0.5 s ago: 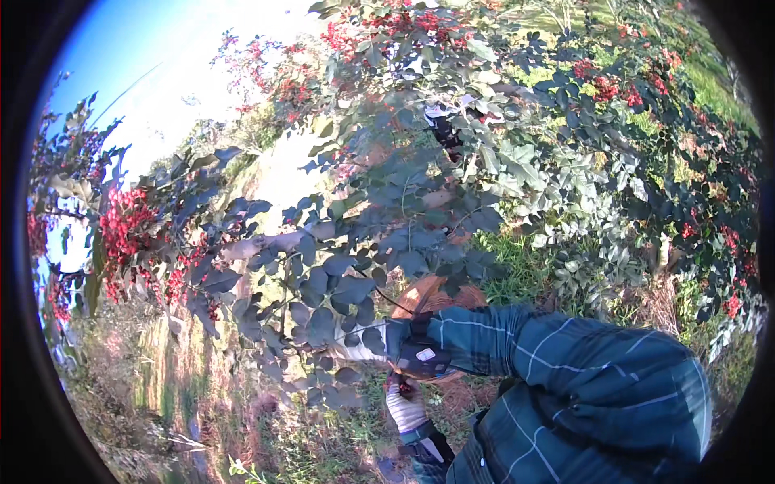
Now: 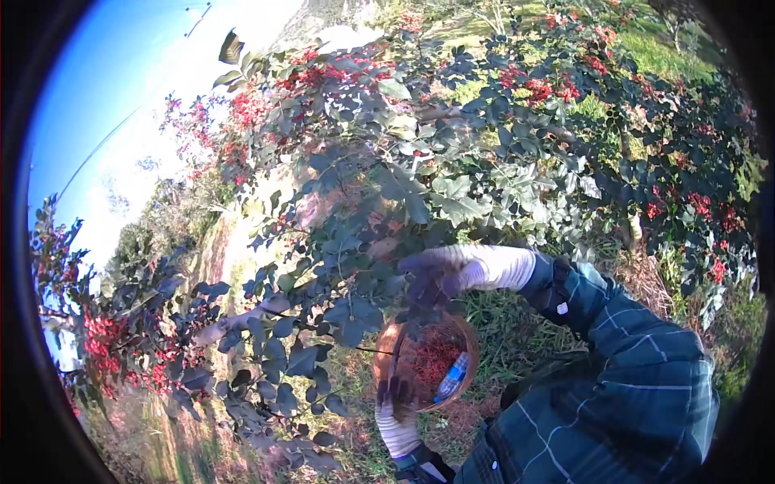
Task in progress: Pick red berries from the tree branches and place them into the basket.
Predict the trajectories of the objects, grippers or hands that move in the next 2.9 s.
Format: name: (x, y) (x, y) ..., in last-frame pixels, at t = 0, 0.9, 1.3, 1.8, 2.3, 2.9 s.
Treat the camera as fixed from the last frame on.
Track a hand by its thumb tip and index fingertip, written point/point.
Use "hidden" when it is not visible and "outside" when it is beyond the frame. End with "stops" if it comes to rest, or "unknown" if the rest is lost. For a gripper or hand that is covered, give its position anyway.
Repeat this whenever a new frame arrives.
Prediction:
wicker basket with red berries and a blue packet: (425, 359) (387, 391) (377, 374) (370, 368) (370, 368) (369, 351)
left hand: (388, 398)/(382, 384) outside outside outside/(342, 483) (274, 405)/(274, 400) (256, 336)/(258, 328)
right hand: (450, 296)/(414, 288) (418, 407)/(416, 403) (402, 407)/(401, 404) (393, 393)/(395, 391) (355, 363)/(360, 362) (325, 348)/(331, 348)

